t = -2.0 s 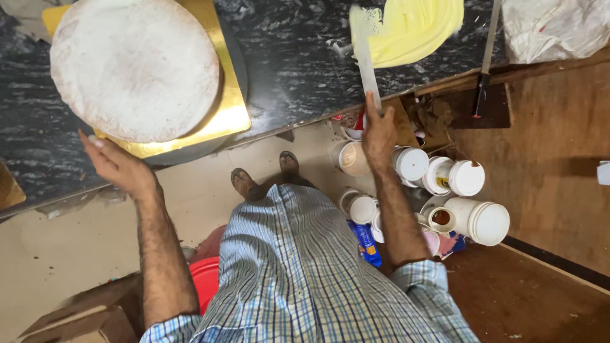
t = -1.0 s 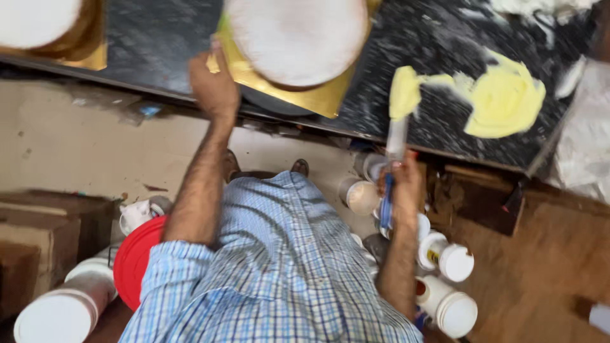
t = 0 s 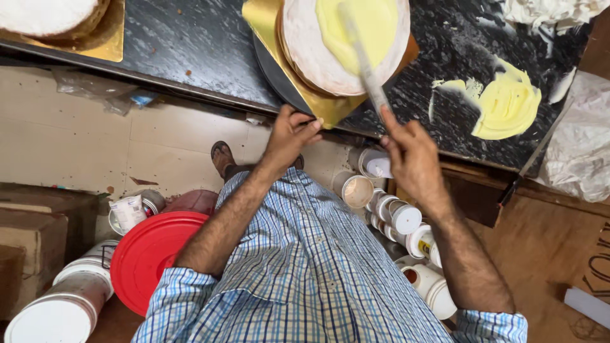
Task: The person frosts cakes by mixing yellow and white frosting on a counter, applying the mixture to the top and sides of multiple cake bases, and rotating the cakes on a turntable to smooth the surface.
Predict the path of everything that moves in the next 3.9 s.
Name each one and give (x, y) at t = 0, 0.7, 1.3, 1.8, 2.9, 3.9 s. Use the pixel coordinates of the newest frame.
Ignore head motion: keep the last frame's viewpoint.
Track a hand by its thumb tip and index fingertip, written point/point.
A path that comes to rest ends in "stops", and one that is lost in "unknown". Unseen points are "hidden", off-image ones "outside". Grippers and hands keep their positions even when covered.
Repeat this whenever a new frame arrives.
blue-handled palette knife: (369, 76) (399, 71) (368, 83) (360, 81) (396, 77) (324, 87)
round dark grey turntable: (274, 74) (301, 88) (324, 92) (313, 86) (292, 80) (271, 60)
left hand: (308, 114)/(296, 99) (293, 106)/(275, 75) (311, 116)/(294, 85) (318, 123)/(310, 86) (301, 112)/(286, 80) (293, 99)/(288, 88)
right hand: (387, 134)/(385, 103) (399, 120)/(401, 89) (377, 139)/(378, 108) (373, 138)/(374, 108) (402, 119)/(398, 90) (358, 150)/(359, 123)

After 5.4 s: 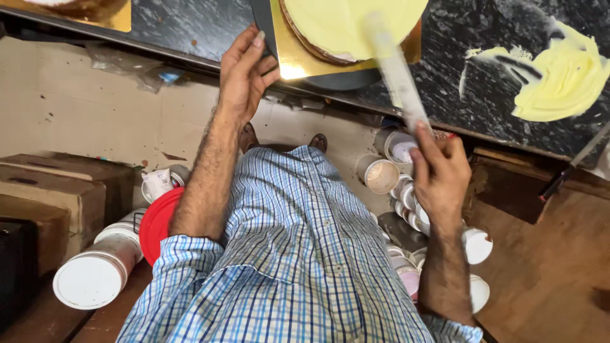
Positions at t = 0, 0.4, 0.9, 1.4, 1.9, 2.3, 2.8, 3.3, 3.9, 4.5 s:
blue-handled palette knife: (401, 88) (390, 68) (431, 52) (403, 58) (362, 54) (480, 66) (422, 117) stops
round cake on gold board: (351, 19) (373, 10) (369, 15) (373, 22) (379, 13) (341, 17) (340, 15) (385, 36) (362, 47) outside
round cake on gold board: (69, 8) (69, 8) (69, 8) (69, 8) (69, 8) (69, 8) (69, 8) outside outside outside
round dark grey turntable: (338, 81) (293, 31) (334, 81) (343, 77) (336, 80) (298, 100) outside stops
left hand: (258, 42)/(265, 23) (305, 63)/(305, 50) (284, 26)/(286, 23) (291, 70)/(264, 23) (326, 126)/(330, 89) (285, 94)/(278, 61) (166, 88)/(173, 86) (28, 1)/(12, 10) (22, 79)/(47, 72) outside
right hand: (420, 149)/(428, 124) (406, 139)/(411, 110) (424, 117)/(434, 88) (398, 123)/(408, 90) (363, 122)/(370, 90) (444, 117)/(465, 96) (420, 89)/(397, 97) (447, 112)/(424, 129) (409, 133)/(416, 117) (190, 12)/outside

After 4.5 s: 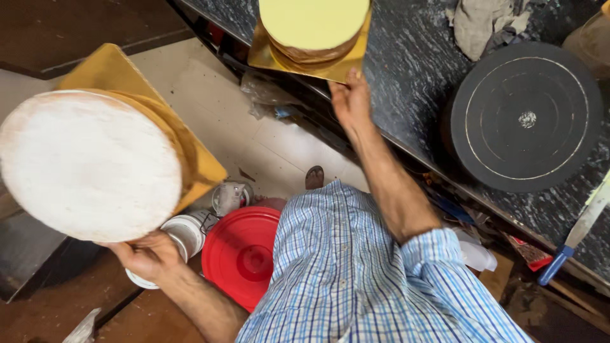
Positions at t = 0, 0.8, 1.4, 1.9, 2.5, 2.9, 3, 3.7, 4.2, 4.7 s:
blue-handled palette knife: (584, 224) (584, 224) (584, 224) (573, 197) (528, 209) outside outside outside (598, 256) (564, 202)
round cake on gold board: (313, 21) (267, 51) stops
round cake on gold board: (100, 164) (199, 120) (217, 132) (403, 84) (404, 78) (399, 66) (406, 65) (392, 80) (411, 94) (457, 116)
round dark grey turntable: (527, 118) (527, 118) (527, 118) (527, 118) (527, 118) (497, 189) (484, 191) (416, 178) stops
left hand: (104, 244)/(104, 215) (185, 190)/(194, 160) (201, 196)/(217, 170) (321, 107)/(333, 94) (335, 88)/(333, 74) (324, 113)/(338, 97) (330, 110)/(344, 96) (317, 110)/(331, 99) (341, 106)/(338, 107) (373, 117)/(367, 135)
right hand: (353, 70)/(348, 60) (349, 74)/(381, 36) (398, 210)/(410, 201) (501, 237)/(522, 236) (479, 241)/(501, 230) (606, 285)/outside outside outside (536, 252)/(544, 234) (521, 220)/(542, 190)

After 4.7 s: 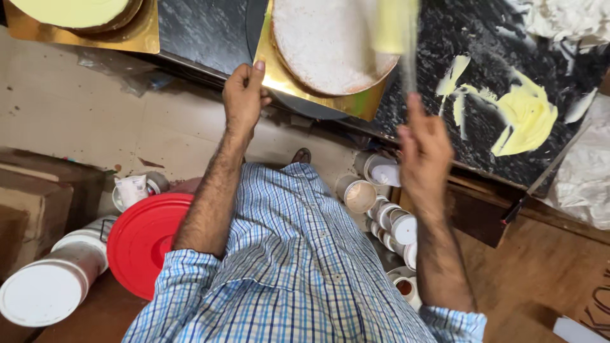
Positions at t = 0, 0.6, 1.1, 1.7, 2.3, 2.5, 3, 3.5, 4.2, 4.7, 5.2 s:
blue-handled palette knife: (410, 69) (397, 42) (411, 33) (409, 19) (432, 11) (399, 1) (419, 7) (410, 9) outside outside (464, 8)
round cake on gold board: (332, 40) (345, 36) (357, 31) (344, 41) (346, 42) (355, 43) (357, 40) (349, 39) (350, 37) (365, 37) (360, 36)
round dark grey turntable: (310, 108) (346, 99) (347, 89) (345, 87) (348, 88) (293, 52) (346, 83) (325, 75) (342, 86) (351, 94) (320, 87)
left hand: (259, 62)/(259, 83) (306, 99)/(297, 91) (307, 99)/(296, 69) (312, 114)/(307, 85) (300, 100)/(288, 65) (319, 118)/(317, 87) (321, 119)/(318, 82) (313, 114)/(308, 77) (304, 95)/(288, 60) (308, 114)/(309, 86) (278, 27)/(283, 33)
right hand: (401, 128)/(410, 97) (409, 135)/(405, 96) (394, 139)/(398, 107) (407, 130)/(403, 98) (410, 135)/(412, 103) (379, 141)/(382, 109) (380, 139)/(384, 109) (384, 131)/(384, 101) (409, 133)/(412, 103) (405, 135)/(412, 106) (406, 136)/(412, 107)

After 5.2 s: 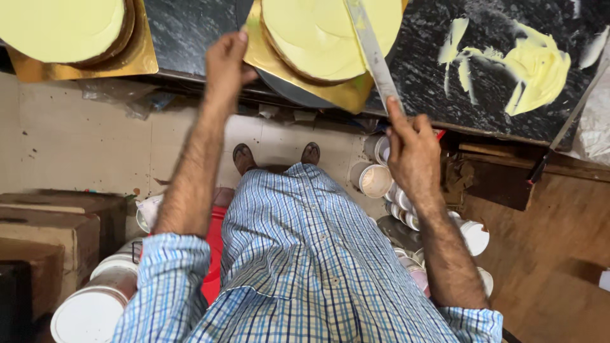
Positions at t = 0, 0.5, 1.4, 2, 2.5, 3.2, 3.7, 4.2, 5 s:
blue-handled palette knife: (376, 62) (359, 70) (458, 86) (475, 91) (465, 106) (408, 114) (421, 104) (456, 125) (518, 139)
round cake on gold board: (330, 30) (325, 36) (295, 6) (250, 22) outside (284, 12) (286, 15) (270, 38) (363, 41)
round dark grey turntable: (295, 93) (312, 91) (341, 100) (314, 113) (314, 113) (314, 113) (314, 113) (314, 113) (281, 83)
left hand: (242, 37)/(250, 41) (264, 90)/(238, 58) (246, 100)/(253, 81) (231, 119)/(233, 96) (219, 86)/(225, 73) (239, 86)/(236, 72) (246, 92)/(241, 77) (234, 98)/(231, 83) (245, 86)/(255, 74)
right hand: (393, 129)/(394, 99) (371, 138)/(372, 105) (438, 130)/(463, 102) (461, 124)/(477, 113) (445, 149)/(463, 128) (410, 147)/(409, 133) (409, 146)/(420, 131) (442, 171)/(450, 158) (497, 195)/(506, 166)

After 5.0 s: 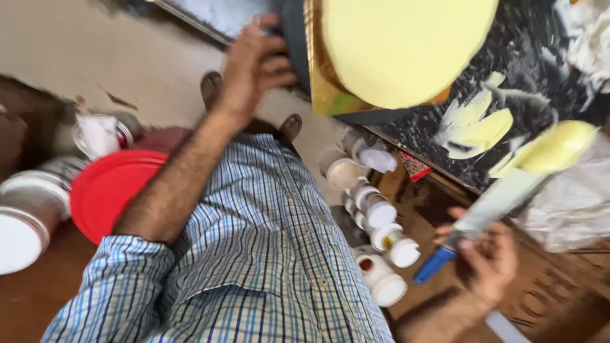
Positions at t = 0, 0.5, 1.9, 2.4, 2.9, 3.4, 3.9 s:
blue-handled palette knife: (505, 195) (361, 48) (434, 200) (464, 159) (451, 141) (423, 187) (441, 123)
round cake on gold board: (402, 40) (381, 37) (410, 66) (325, 16) (322, 11) (366, 60) (397, 65)
round dark grey turntable: (297, 52) (334, 69) (345, 31) (303, 96) (303, 96) (325, 113) (353, 42)
left hand: (255, 39)/(268, 27) (329, 120)/(305, 83) (328, 79)/(318, 38) (256, 26)/outside (258, 34)/(249, 11) (281, 47)/(269, 27) (329, 76)/(327, 49)
right hand: (467, 240)/(484, 215) (412, 89)/(387, 55) (461, 256)/(456, 220) (443, 186)/(456, 180) (436, 170)/(446, 155) (419, 204)/(423, 188) (491, 179)/(485, 138)

